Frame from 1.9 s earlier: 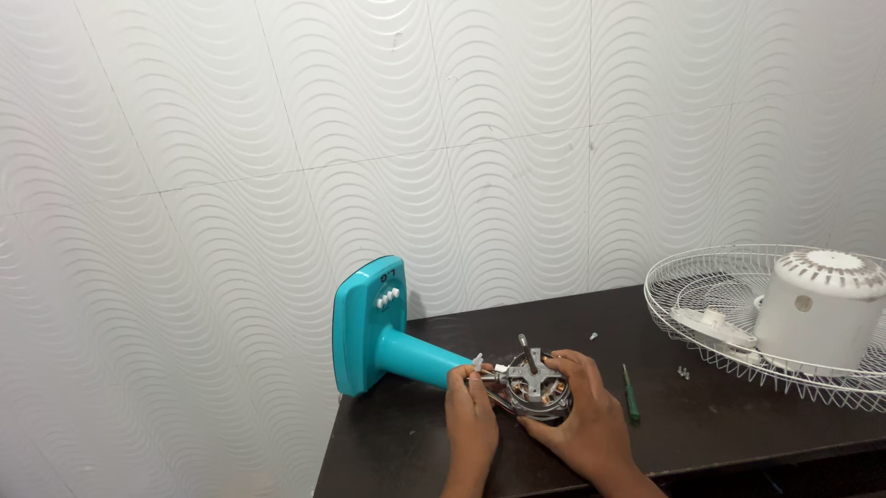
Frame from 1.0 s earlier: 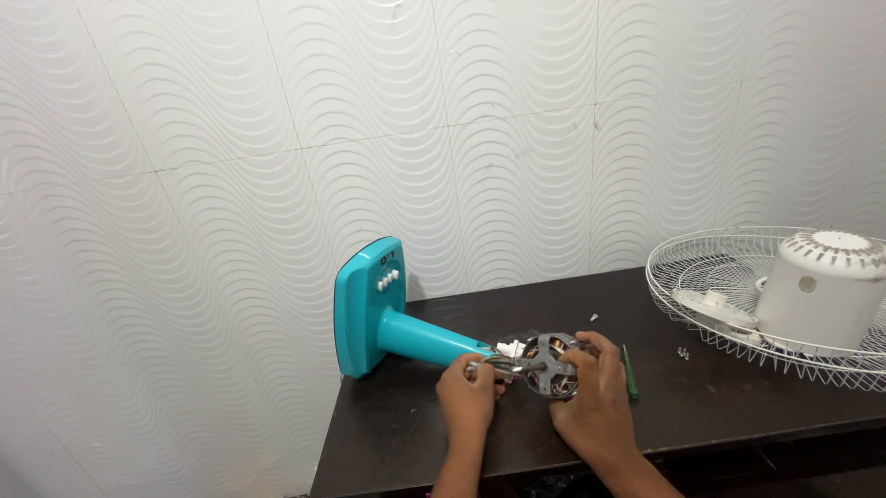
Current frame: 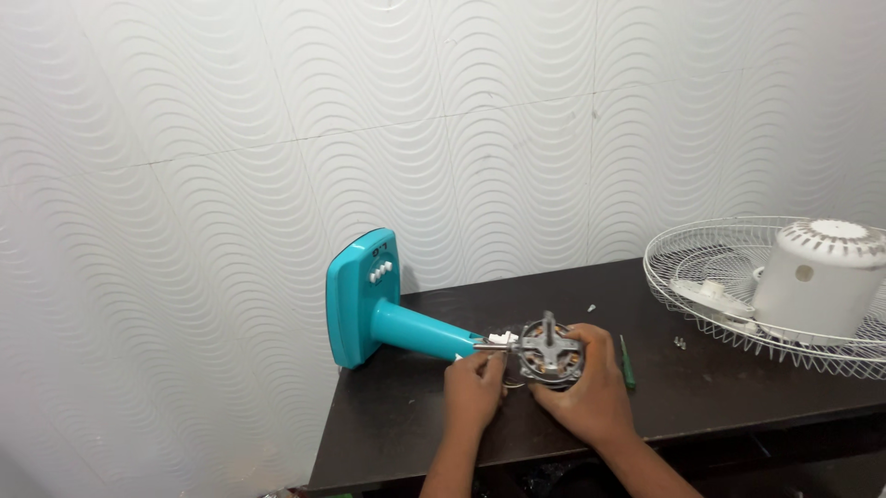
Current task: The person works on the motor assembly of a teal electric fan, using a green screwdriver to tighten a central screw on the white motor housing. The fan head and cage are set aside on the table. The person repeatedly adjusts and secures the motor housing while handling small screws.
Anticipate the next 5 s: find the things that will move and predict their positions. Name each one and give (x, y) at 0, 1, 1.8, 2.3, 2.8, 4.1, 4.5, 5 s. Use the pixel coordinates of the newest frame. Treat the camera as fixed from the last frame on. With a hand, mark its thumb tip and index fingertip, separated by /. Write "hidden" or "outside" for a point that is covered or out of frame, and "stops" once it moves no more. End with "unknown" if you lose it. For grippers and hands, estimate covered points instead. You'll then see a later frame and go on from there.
metal fan motor: (550, 354) (528, 367) (529, 363) (533, 363) (519, 387) (540, 378) stops
white perforated motor cover plate: (710, 296) (710, 296) (700, 294) (574, 283) (533, 352) (540, 374) stops
left hand: (500, 355)/(503, 368) (547, 439)/(508, 333) (551, 415)/(511, 338) (551, 410)/(511, 334) (547, 412)/(517, 350) (551, 420)/(538, 365) stops
right hand: (534, 383)/(573, 332) (524, 411)/(532, 332) (674, 307)/(681, 275) (601, 343)/(566, 276) (586, 377)/(546, 365) (549, 436)/(544, 336) stops

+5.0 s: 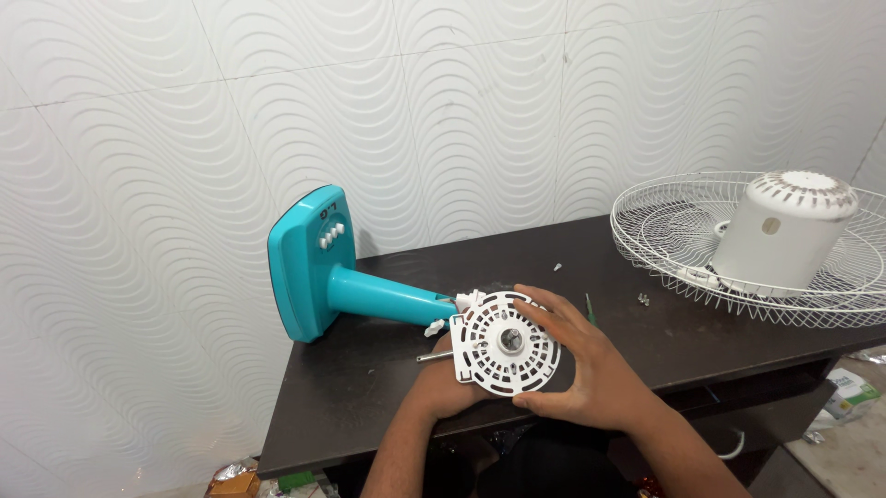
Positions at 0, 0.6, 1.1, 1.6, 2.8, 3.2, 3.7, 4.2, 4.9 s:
small metal screw: hidden hidden hidden hidden (642, 302) (640, 302) (603, 351) (552, 396) (542, 382)
left hand: (517, 384)/(505, 328) (515, 384)/(502, 329) (515, 393)/(501, 344) (518, 391)/(499, 334) (512, 398)/(493, 333) (514, 384)/(496, 321) (516, 374)/(492, 300) (527, 378)/(508, 310) (526, 377)/(509, 311)
right hand: (521, 404)/(512, 302) (524, 406)/(510, 300) (524, 408)/(510, 300) (557, 378)/(568, 280) (641, 307)/(653, 300) (646, 307)/(651, 304) (616, 347)/(614, 343) (560, 408)/(560, 394) (549, 400)/(547, 384)

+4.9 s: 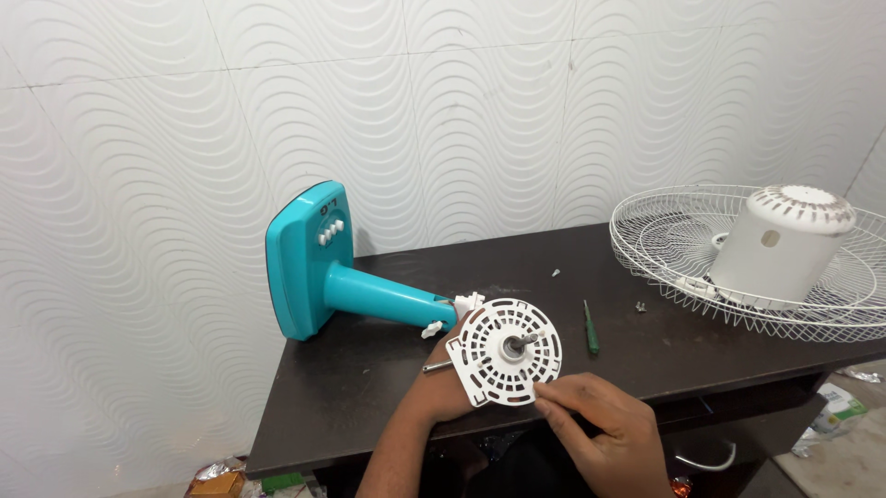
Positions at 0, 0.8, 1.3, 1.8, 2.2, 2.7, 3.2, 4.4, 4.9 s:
small metal screw: (536, 386) (526, 370) (527, 370) (535, 378) (527, 391) (551, 325) (534, 344) (538, 340) (529, 343)
right hand: (542, 403)/(541, 388) (536, 383)/(533, 368) (533, 382)/(532, 365) (539, 387)/(542, 375) (529, 395)/(529, 389) (556, 333)/(556, 318) (538, 350)/(537, 336) (546, 352)/(548, 337) (535, 357)/(537, 339)

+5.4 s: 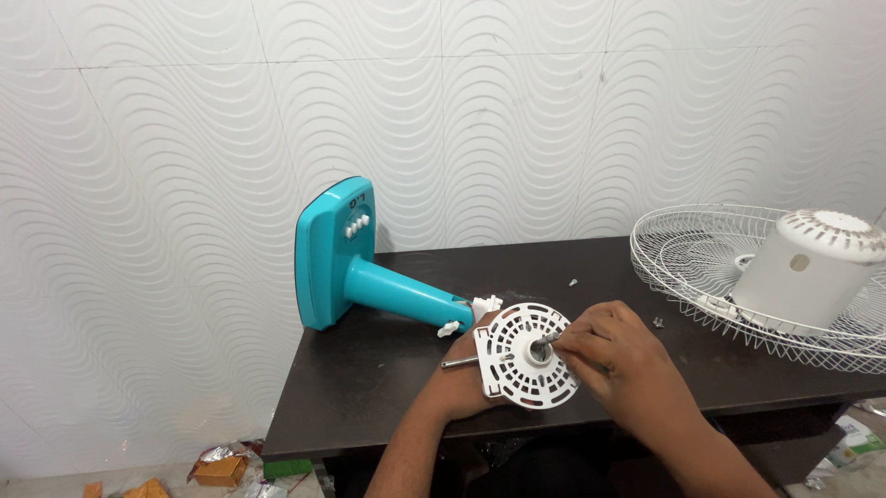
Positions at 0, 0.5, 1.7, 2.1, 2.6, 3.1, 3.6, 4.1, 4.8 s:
metal fan motor: (537, 353) (537, 352) (536, 352) (537, 353) (534, 354) (536, 343) (528, 345) (523, 360) (517, 354)
white perforated motor cover plate: (533, 356) (534, 355) (532, 354) (533, 355) (532, 355) (532, 347) (532, 332) (528, 324) (525, 314)
small metal screw: (552, 347) (556, 344) (553, 364) (554, 368) (549, 362) (555, 351) hidden hidden hidden
left hand: (538, 389)/(532, 325) (540, 392)/(534, 327) (546, 397)/(526, 322) (545, 403)/(527, 326) (542, 397)/(526, 325) (542, 411)/(520, 316) (541, 400)/(516, 318) (535, 387)/(514, 323) (495, 324)/(519, 360)
right hand: (559, 359)/(559, 344) (560, 355)/(565, 342) (556, 374)/(558, 363) (553, 373)/(566, 366) (565, 402)/(554, 362) (565, 383)/(561, 348) (570, 357)/(562, 323) (564, 341)/(559, 312) (563, 335)/(544, 311)

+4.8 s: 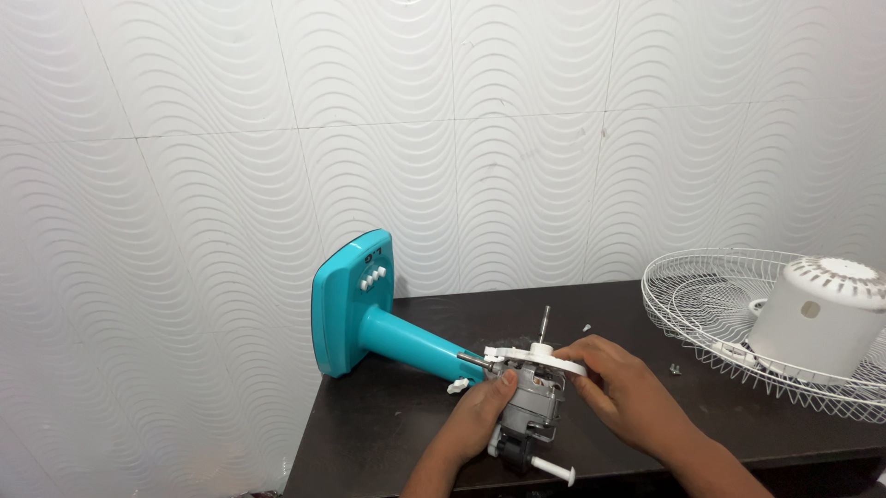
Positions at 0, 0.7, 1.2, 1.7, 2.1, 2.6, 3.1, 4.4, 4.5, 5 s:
metal fan motor: (530, 398) (532, 399) (533, 400) (537, 405) (537, 403) (535, 404) (535, 406) (533, 403) (529, 405) (561, 392)
white perforated motor cover plate: (537, 358) (540, 356) (541, 357) (544, 360) (544, 354) (544, 363) (547, 366) (548, 377) (550, 385) (569, 388)
left hand: (508, 368)/(533, 404) (508, 366)/(534, 399) (509, 367)/(534, 403) (516, 372)/(539, 403) (517, 372)/(538, 407) (515, 371)/(537, 403) (515, 371)/(536, 399) (549, 420)/(537, 368) (564, 435)/(544, 366) (595, 447)/(566, 375)
right hand: (574, 381)/(556, 357) (574, 375)/(567, 361) (571, 381)/(563, 361) (573, 382)/(569, 364) (569, 381)/(564, 365) (575, 394)/(554, 363) (581, 399)/(556, 365) (562, 426)/(558, 351) (570, 433)/(561, 358) (586, 435)/(584, 373)

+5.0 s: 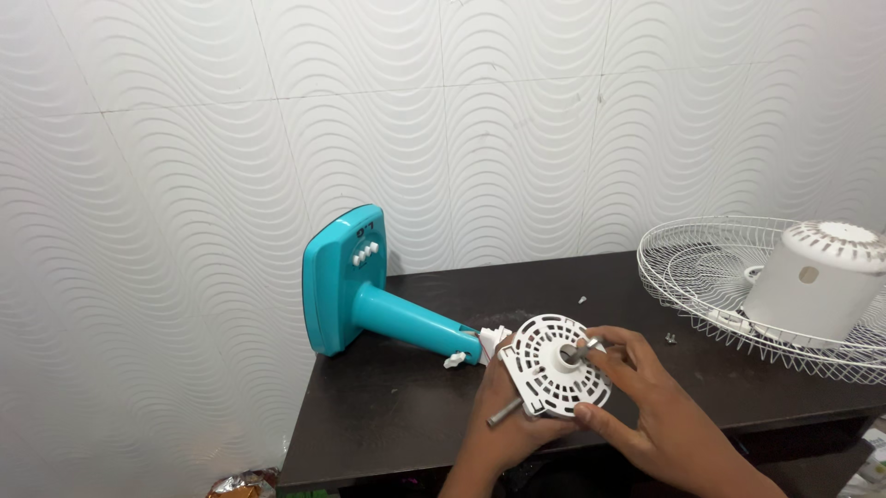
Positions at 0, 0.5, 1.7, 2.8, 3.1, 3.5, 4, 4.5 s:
metal fan motor: (552, 369) (564, 387) (556, 396) (564, 403) (568, 407) (560, 402) (561, 401) (576, 407)
white perforated motor cover plate: (561, 365) (569, 384) (559, 393) (565, 402) (570, 406) (577, 418) (578, 416) (591, 422)
green screwdriver: hidden (619, 340) (676, 408) (668, 429) (669, 432) (677, 435) (673, 439) (687, 445)
small metal screw: hidden hidden (587, 383) (596, 399) (600, 401) (605, 400) (607, 401) hidden
left hand: (588, 424)/(557, 352) (590, 434)/(572, 375) (578, 432)/(554, 366) (579, 436)/(559, 366) (584, 436)/(563, 369) (576, 432)/(544, 359) (577, 433)/(550, 360) (585, 429)/(559, 360)
right hand: (578, 413)/(575, 350) (572, 446)/(588, 364) (677, 425)/(680, 403) (665, 442)/(675, 430) (660, 440)/(668, 425) (665, 438)/(680, 431) (666, 446)/(673, 434) (674, 451)/(685, 436)

